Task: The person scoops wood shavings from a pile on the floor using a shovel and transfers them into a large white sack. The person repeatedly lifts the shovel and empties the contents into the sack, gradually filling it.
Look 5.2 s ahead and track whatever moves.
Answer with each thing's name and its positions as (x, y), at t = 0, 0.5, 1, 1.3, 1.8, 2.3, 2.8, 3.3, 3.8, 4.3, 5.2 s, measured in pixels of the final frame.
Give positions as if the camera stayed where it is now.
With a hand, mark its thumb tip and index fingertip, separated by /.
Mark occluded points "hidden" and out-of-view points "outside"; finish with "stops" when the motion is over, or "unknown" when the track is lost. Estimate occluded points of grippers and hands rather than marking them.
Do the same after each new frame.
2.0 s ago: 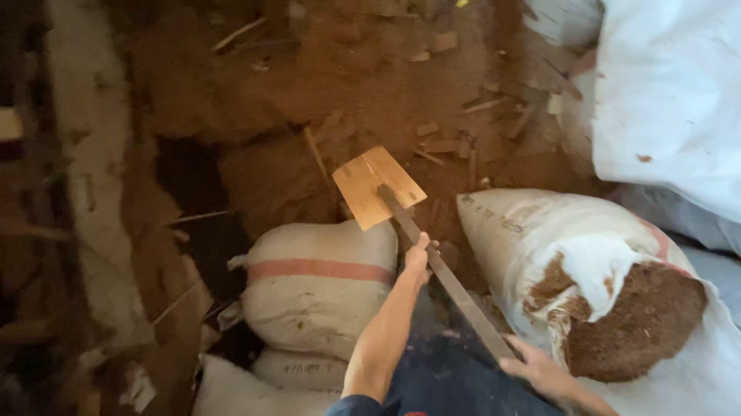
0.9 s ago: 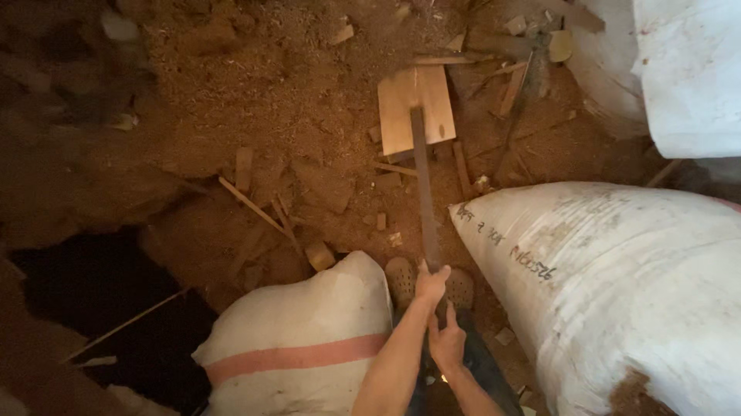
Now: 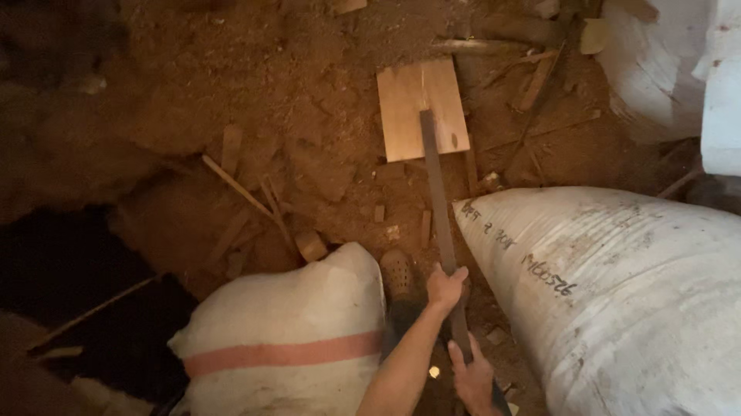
wooden shovel: (432, 162) (369, 234) (346, 172) (363, 165) (363, 149) (370, 157) (366, 145) (360, 128) (331, 96) (333, 109) outside
left hand: (465, 270)/(442, 263) (438, 357)/(426, 353) (383, 270)/(362, 260) (411, 269)/(387, 271) (401, 244)/(395, 250) (398, 222)/(390, 226) (388, 197)/(382, 198) (387, 200)/(376, 202) (394, 208)/(391, 212) (410, 217)/(382, 210) outside
right hand: (454, 343)/(467, 336) (432, 382)/(435, 380) (378, 327)/(387, 320) (400, 310)/(413, 299) (398, 283)/(410, 269) (393, 265)/(402, 256) (385, 267)/(396, 258) (382, 272)/(397, 262) (409, 318)/(425, 306) (478, 408)/(508, 347) outside

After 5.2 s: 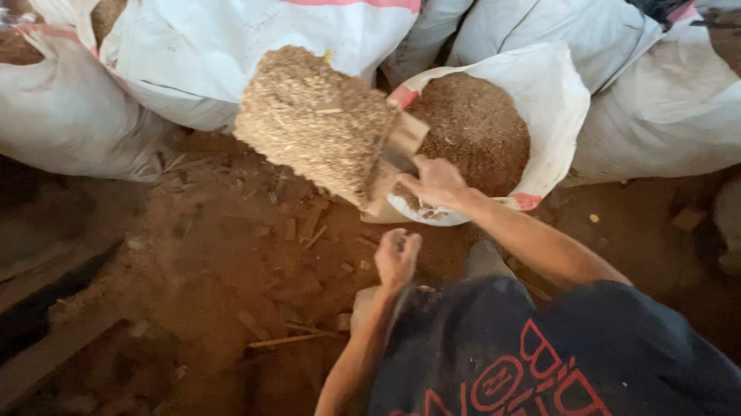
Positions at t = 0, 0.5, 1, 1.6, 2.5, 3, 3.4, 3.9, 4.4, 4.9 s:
wooden shovel: (388, 157) (523, 147) (497, 125) (515, 129) (574, 97) (609, 78) (612, 77) (361, 172) (320, 280) (289, 266)
open white sack with red stripe: (480, 139) (448, 121) (443, 109) (457, 118) (484, 126) (478, 124) (525, 172) stops
left hand: (416, 235)/(404, 229) (395, 161)/(373, 165) (367, 159)/(358, 163) (341, 137)/(339, 148) (379, 140)/(371, 125) (394, 148)/(361, 122) (373, 173)/(346, 158) (355, 228)/(387, 210) (343, 272)/(356, 264) (347, 282)/(348, 282)
right hand: (399, 179)/(416, 164) (534, 167)/(542, 154) (511, 139)/(512, 125) (523, 145)/(523, 129) (605, 105)/(613, 92) (664, 90)/(681, 90) (650, 101)/(670, 75) (394, 202)/(404, 199) (379, 296)/(379, 272) (345, 311)/(349, 311)

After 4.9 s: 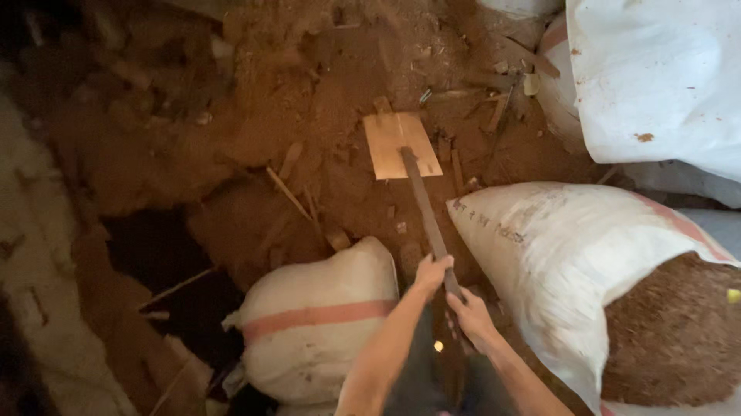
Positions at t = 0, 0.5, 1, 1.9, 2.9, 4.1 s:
wooden shovel: (417, 185) (405, 181) (392, 182) (380, 166) (377, 152) (447, 125)
left hand: (449, 255)/(440, 252) (428, 269)/(430, 270) (420, 251)/(418, 254) (404, 213)/(393, 215) (397, 198)/(394, 200) (484, 254)/(467, 240)
right hand: (450, 296)/(445, 294) (431, 303)/(432, 292) (424, 281)/(427, 277) (405, 259)/(412, 249) (399, 254)/(400, 248) (445, 147)/(461, 140)

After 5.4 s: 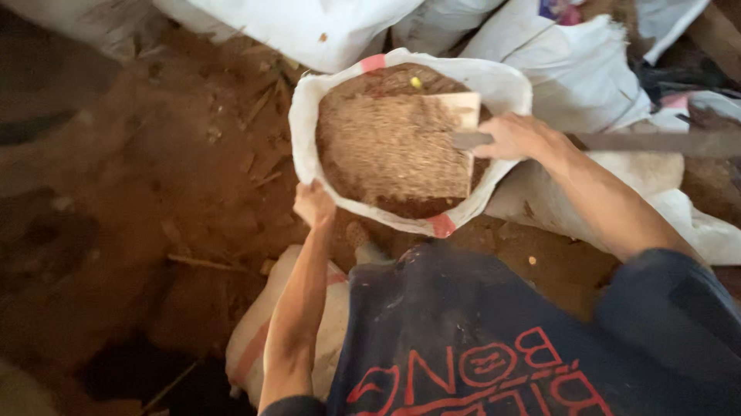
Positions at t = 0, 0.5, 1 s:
wooden shovel: (463, 140) (507, 94) (538, 60)
left hand: (315, 180)/(313, 189) (301, 184)/(299, 192) (306, 184)/(292, 189)
right hand: (479, 156)/(482, 140) (554, 99)/(546, 79) (579, 89)/(598, 51)

